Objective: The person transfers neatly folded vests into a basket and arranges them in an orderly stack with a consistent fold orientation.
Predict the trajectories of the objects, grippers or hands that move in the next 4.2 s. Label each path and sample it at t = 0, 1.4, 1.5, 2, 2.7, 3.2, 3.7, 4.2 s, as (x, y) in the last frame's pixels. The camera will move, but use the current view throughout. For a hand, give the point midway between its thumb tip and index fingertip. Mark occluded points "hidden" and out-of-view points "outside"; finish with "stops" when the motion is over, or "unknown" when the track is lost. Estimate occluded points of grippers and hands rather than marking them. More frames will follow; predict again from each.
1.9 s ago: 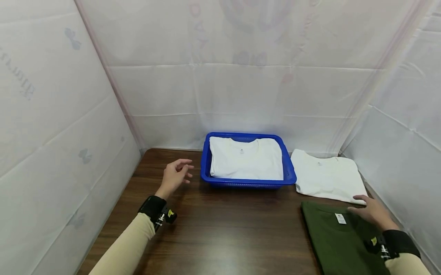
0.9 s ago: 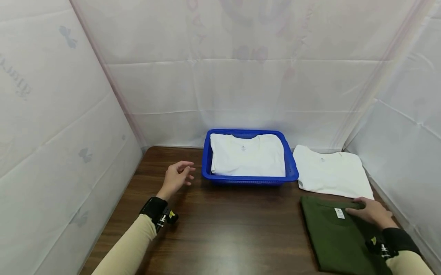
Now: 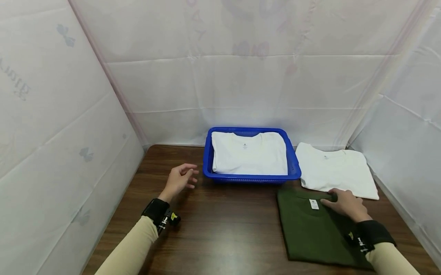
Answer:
folded dark green shirt: (320, 228) (280, 222) (277, 223) (275, 224) (273, 223) (263, 222) (255, 221) (254, 223)
left hand: (189, 169) (204, 189) (206, 190) stops
right hand: (322, 196) (289, 196) (286, 196) (291, 188) (289, 196) (281, 195) (274, 195) (273, 195)

